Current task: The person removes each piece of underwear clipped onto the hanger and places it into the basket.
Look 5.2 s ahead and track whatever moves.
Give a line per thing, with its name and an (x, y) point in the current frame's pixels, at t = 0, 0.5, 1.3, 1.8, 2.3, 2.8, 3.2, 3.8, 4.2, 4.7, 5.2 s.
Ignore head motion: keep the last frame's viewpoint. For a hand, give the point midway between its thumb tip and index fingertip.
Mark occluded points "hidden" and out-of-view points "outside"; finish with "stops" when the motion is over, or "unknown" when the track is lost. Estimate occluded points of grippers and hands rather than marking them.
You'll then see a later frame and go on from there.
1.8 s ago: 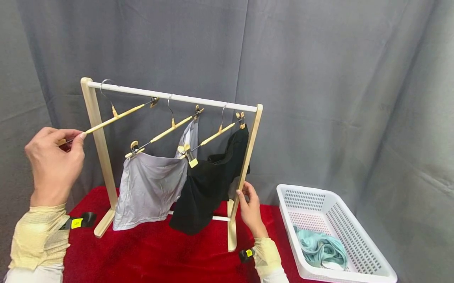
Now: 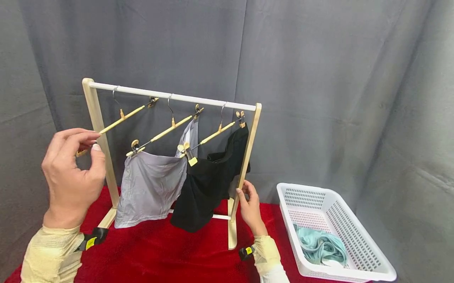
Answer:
wooden clip hanger: (174, 127) (174, 127) (171, 125) (167, 120) (151, 131) (136, 153) (122, 169) (110, 186) (103, 196) (141, 200) (178, 199)
light gray underwear: (151, 186) (151, 186) (160, 184) (159, 181) (150, 191) (137, 206) (127, 223) (117, 240) (114, 247) (142, 259) (173, 251)
left hand: (105, 139) (154, 140) (157, 144) (154, 142) (138, 158) (118, 178) (92, 194) (68, 211) (54, 221) (93, 213) (133, 207)
right hand: (240, 183) (239, 183) (239, 184) (240, 184) (240, 183) (240, 183) (240, 183) (239, 186) (242, 192) (247, 195) (247, 194)

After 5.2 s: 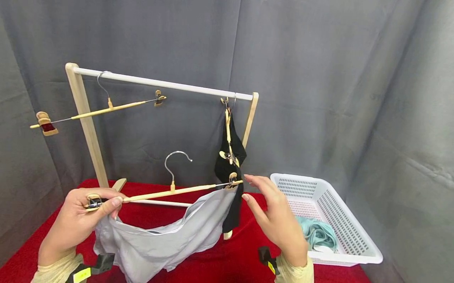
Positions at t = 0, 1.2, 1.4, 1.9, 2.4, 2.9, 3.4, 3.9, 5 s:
wooden clip hanger: (173, 191) (198, 189) (199, 188) (201, 189) (201, 192) (201, 192) (203, 191) (203, 191) (206, 197)
light gray underwear: (169, 244) (184, 238) (184, 237) (185, 238) (187, 239) (188, 239) (181, 246) stops
left hand: (127, 200) (162, 193) (164, 193) (166, 193) (167, 193) (167, 193) (168, 193) (169, 193) (172, 195)
right hand: (244, 185) (248, 178) (247, 178) (247, 179) (250, 183) (251, 184) (251, 183) (249, 183) (237, 198)

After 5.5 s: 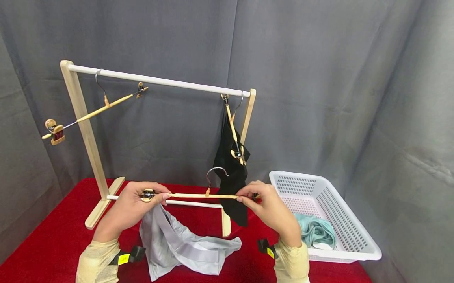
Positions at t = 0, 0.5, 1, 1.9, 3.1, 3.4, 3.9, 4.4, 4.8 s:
wooden clip hanger: (207, 196) (209, 194) (217, 192) (220, 192) (216, 188) (212, 190) (209, 192) (196, 185) (197, 183)
light gray underwear: (182, 246) (184, 246) (189, 241) (199, 235) (187, 243) stops
left hand: (173, 193) (175, 192) (167, 188) (171, 192) (171, 182) (177, 185) (180, 194) (167, 189) (169, 188)
right hand: (238, 197) (240, 193) (247, 191) (249, 190) (244, 189) (242, 190) (238, 189) (233, 187) (184, 239)

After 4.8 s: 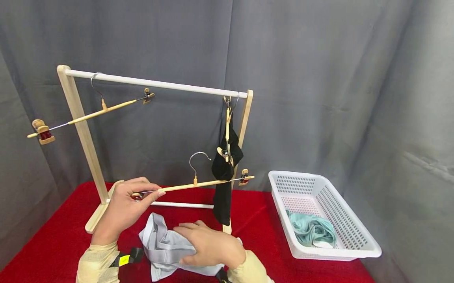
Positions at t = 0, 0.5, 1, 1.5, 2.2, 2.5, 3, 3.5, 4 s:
light gray underwear: (171, 248) (168, 251) (169, 249) (173, 249) (175, 252) (182, 240) (233, 216) (247, 219) hidden
right hand: (184, 240) (177, 246) (182, 240) (185, 227) (186, 233) (203, 222) (245, 203) (264, 199) unknown

